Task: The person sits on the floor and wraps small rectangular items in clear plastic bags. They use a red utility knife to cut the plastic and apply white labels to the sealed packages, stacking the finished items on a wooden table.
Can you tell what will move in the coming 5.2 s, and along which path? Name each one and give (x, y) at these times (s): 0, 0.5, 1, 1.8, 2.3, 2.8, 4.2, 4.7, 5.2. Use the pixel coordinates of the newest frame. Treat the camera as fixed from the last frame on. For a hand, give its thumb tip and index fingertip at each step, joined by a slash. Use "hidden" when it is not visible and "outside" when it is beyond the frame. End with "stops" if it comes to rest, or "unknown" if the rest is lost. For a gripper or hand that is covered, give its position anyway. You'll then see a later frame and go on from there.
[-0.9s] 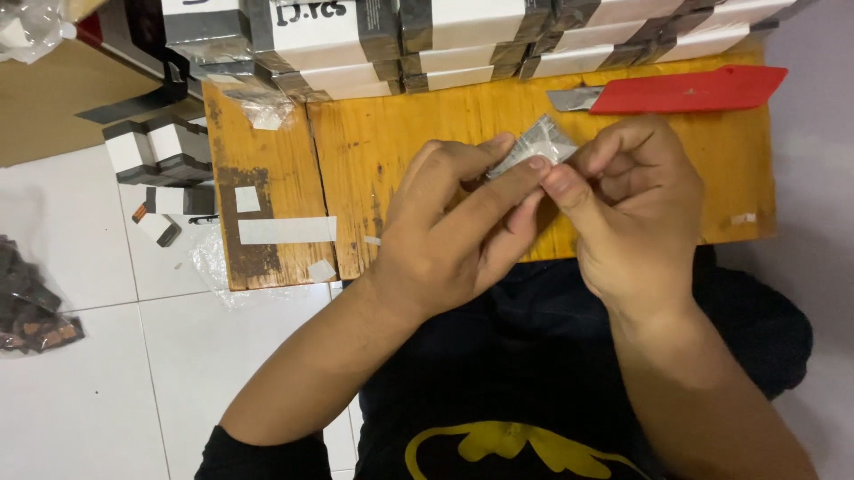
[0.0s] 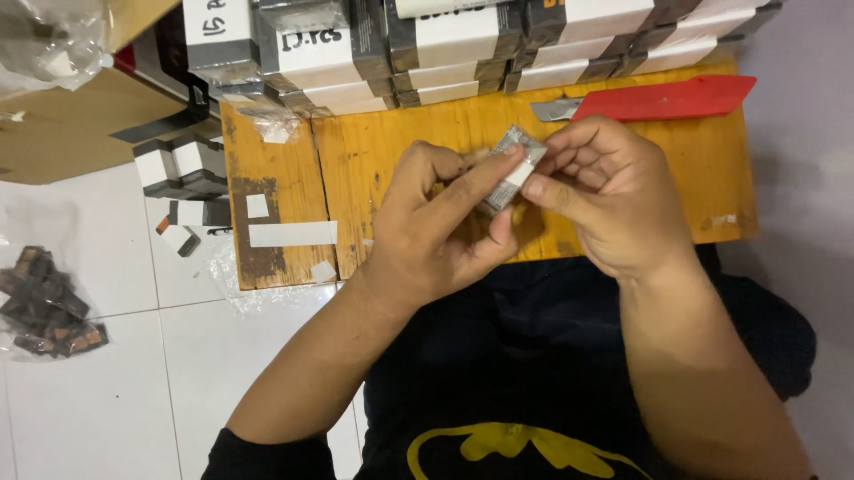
plastic-wrapped pack marked 15 pcs: (510, 169) (505, 175) (552, 205) (531, 175) (555, 193) outside hidden hidden hidden
unwrapped stack of grey-and-white cards: (156, 167) (156, 167) (156, 167) (156, 167) (156, 167) (156, 167) (156, 167) (156, 167) (34, 179)
left hand: (519, 207)/(510, 154) (532, 221)/(505, 132) (521, 210)/(524, 138) (512, 226)/(480, 133) (517, 235)/(510, 145) (538, 243)/(555, 187) (449, 323)/(469, 296) (195, 196)/(164, 194) (158, 157)/(117, 161)
right hand: (523, 189)/(543, 153) (488, 234)/(536, 168) (569, 186)/(559, 153) (554, 214)/(590, 122) (556, 233)/(549, 149) outside (543, 183)/(542, 167) unknown

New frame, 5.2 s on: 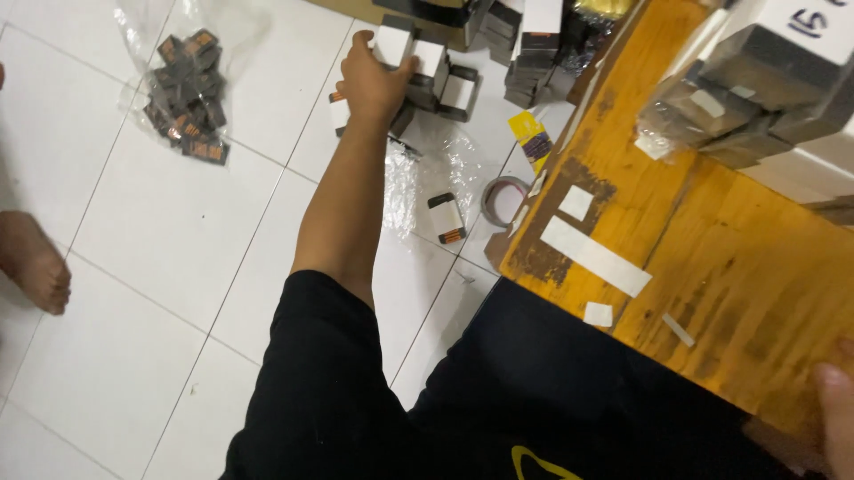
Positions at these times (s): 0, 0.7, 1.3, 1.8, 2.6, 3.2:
unwrapped stack of grey-and-white cards: (392, 45) (565, 120) (840, 323) (821, 347) outside outside
left hand: (414, 59)/(374, 37) (569, 176)/(561, 76) outside outside outside outside
right hand: (824, 372)/(840, 335) (792, 363)/(837, 322) outside outside (828, 360)/outside (837, 437)/outside

